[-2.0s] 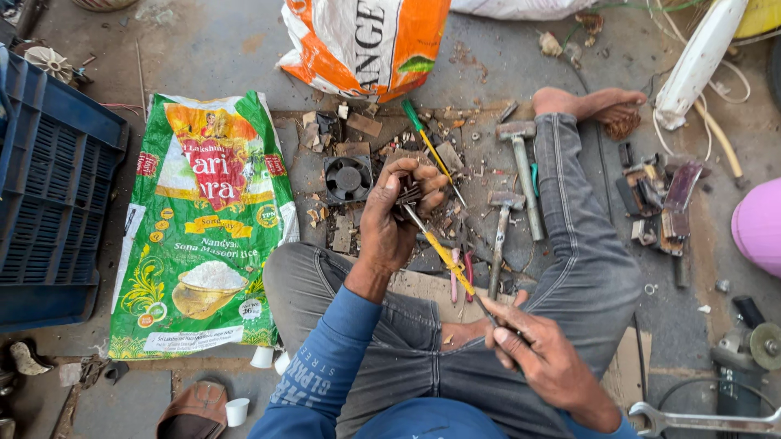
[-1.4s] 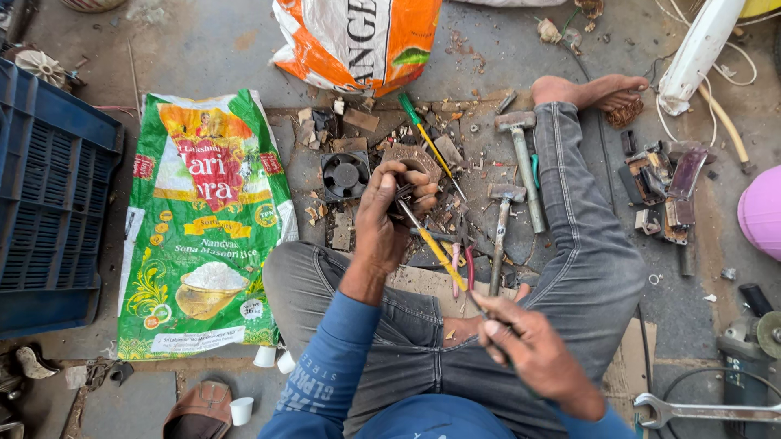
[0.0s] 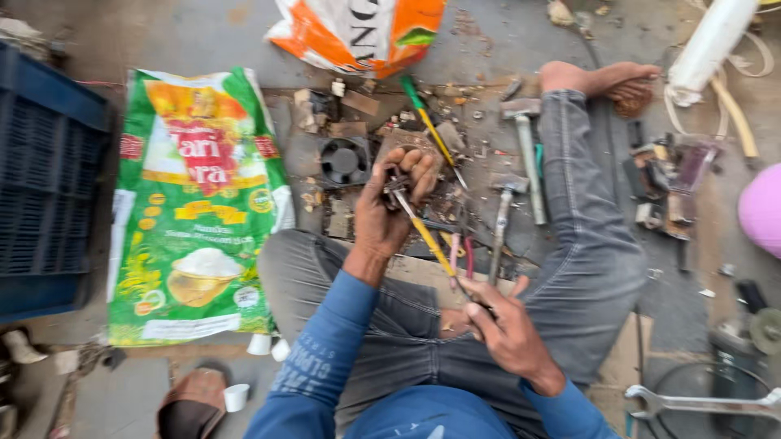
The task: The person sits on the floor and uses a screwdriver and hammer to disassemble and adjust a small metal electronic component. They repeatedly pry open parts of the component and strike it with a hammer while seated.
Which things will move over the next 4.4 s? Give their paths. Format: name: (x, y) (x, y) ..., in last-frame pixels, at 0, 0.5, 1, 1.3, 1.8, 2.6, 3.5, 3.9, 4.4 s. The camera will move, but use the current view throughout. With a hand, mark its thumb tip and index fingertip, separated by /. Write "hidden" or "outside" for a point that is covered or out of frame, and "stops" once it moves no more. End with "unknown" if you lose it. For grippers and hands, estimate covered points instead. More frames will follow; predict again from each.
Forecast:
yellow-shaft screwdriver with dark green handle: (454, 274) (452, 282) (429, 279) (431, 271) (428, 279) (435, 265) (428, 269) (477, 209) (464, 202)
small dark metal component: (397, 185) (399, 183) (393, 178) (394, 178) (389, 188) (391, 182) (390, 183) (424, 216) (449, 234)
left hand: (375, 166)/(401, 154) (387, 166)/(405, 151) (369, 165)/(392, 150) (369, 166)/(391, 152) (369, 169)/(387, 158) (374, 162)/(393, 152) (370, 167)/(393, 157) (404, 194)/(432, 188) (433, 210)/(463, 211)
right hand: (475, 307)/(460, 280) (466, 310)/(453, 283) (442, 308)/(430, 289) (439, 297)/(437, 278) (438, 301)/(427, 285) (442, 295)/(435, 275) (446, 292)/(430, 277) (444, 261)/(475, 211) (444, 255)/(466, 197)

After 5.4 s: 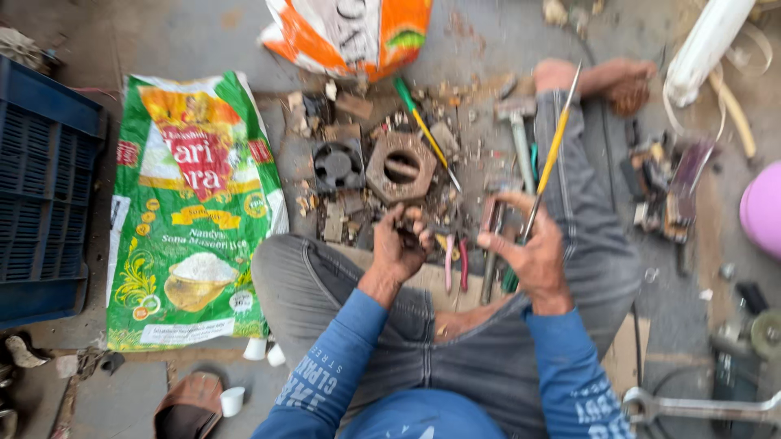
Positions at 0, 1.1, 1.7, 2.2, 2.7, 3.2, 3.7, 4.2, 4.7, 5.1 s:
yellow-shaft screwdriver with dark green handle: (541, 189) (500, 216) (474, 203) stops
small dark metal component: (409, 228) hidden (387, 216) (401, 210) (374, 208) hidden hidden hidden hidden hidden
dark oblong metal coil: (492, 217) hidden hidden (405, 201) (428, 172) hidden hidden hidden hidden (526, 101)
left hand: (400, 208)/(416, 214) (353, 42)/(352, 36) (378, 209)/(389, 202) (396, 206)/(399, 202) (366, 194)/(369, 191) (367, 196)/(371, 193) (376, 200)/(381, 195) (367, 199)/(370, 195) (370, 206)/(374, 204) (373, 203)/(374, 200)
right hand: (479, 238)/(500, 198) (463, 240)/(471, 215) (442, 222)/(455, 203) (415, 230)/(420, 217) (427, 184)/(425, 190) (431, 183)/(430, 186) (439, 196)/(438, 197) (438, 142)/(429, 124) (423, 129)/(404, 118) (520, 125)/(524, 115)

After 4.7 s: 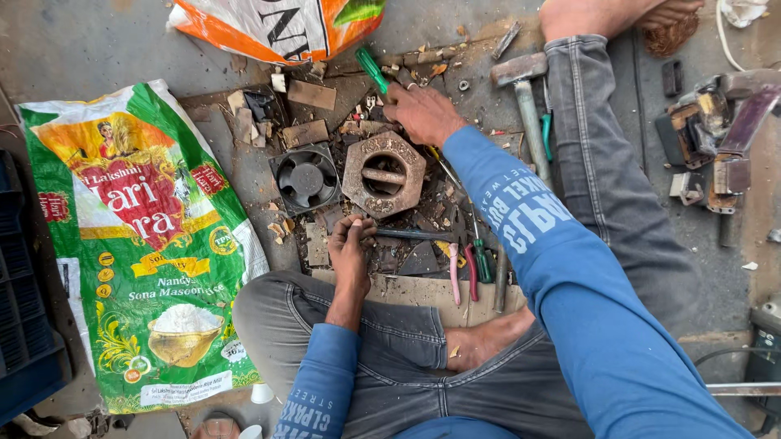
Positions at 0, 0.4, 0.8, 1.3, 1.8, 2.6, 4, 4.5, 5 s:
dark oblong metal coil: hidden (543, 144) outside (697, 254) (750, 102) (703, 86) stops
silvery oblong metal sleeve: (505, 41) (505, 41) (505, 41) (505, 41) (505, 41) (505, 41) (510, 38) (501, 7) (674, 52)
left hand: (357, 222)/(361, 218) (359, 219)/(360, 213) (353, 219)/(355, 211) (313, 219)/(317, 209) (319, 212)/(316, 205) (316, 214)/(313, 205) (354, 152)/(349, 147) (337, 163)/(335, 160) (312, 211)/(311, 204)
right hand: (406, 121)/(379, 111) (539, 131)/(543, 116) (758, 230)/(772, 214) (668, 252)/(678, 231) (710, 106)/(756, 87) (639, 206)/(642, 198) (520, 31)/(534, 11) (490, 29)/outside (666, 71)/(695, 16)

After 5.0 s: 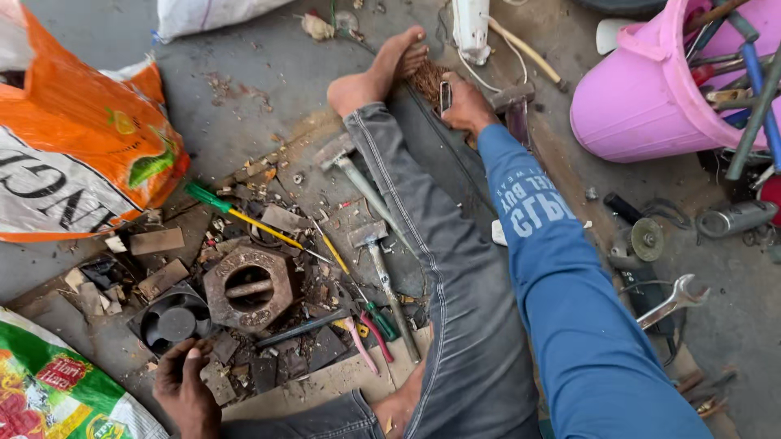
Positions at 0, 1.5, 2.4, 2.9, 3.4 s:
silvery oblong metal sleeve: (445, 95) (458, 115) (458, 115) (458, 115) hidden
small brown square metal block: hidden (531, 170) (562, 231) hidden hidden
right hand: (442, 113)/(439, 69) (526, 179)/(545, 159) (566, 226)/(581, 217) (535, 221)/(552, 199) (522, 209)/(513, 180)

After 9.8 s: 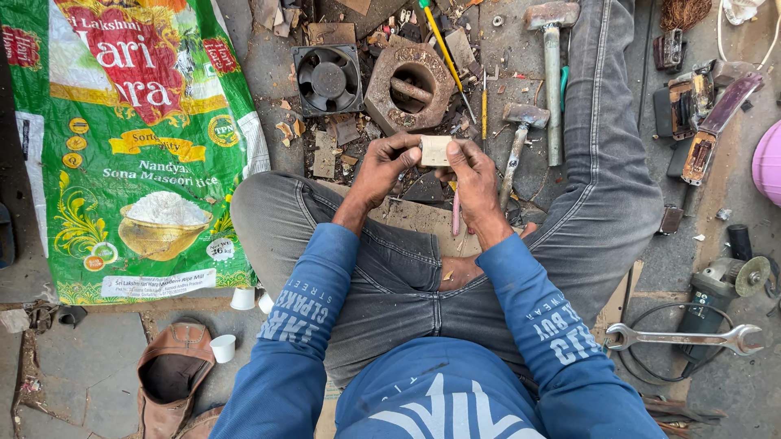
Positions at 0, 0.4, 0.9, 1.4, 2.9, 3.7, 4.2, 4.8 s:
small hammer with metal handle: (515, 150) (515, 150) (515, 150) (515, 150) (498, 119) (499, 112) (488, 121) (497, 132)
small beige block component: (436, 151) (437, 153) (437, 155) (438, 155) (429, 122) stops
left hand: (420, 151)/(428, 139) (426, 167)/(429, 134) (427, 173)/(431, 138) (426, 161)/(434, 142) (425, 141)/(420, 115) stops
right hand: (451, 142)/(438, 143) (441, 168)/(454, 132) (441, 174)/(456, 132) (436, 164)/(450, 148) (497, 180)/(517, 143) (503, 176)/(512, 138) (501, 177)/(505, 143) (511, 162)/(510, 130)

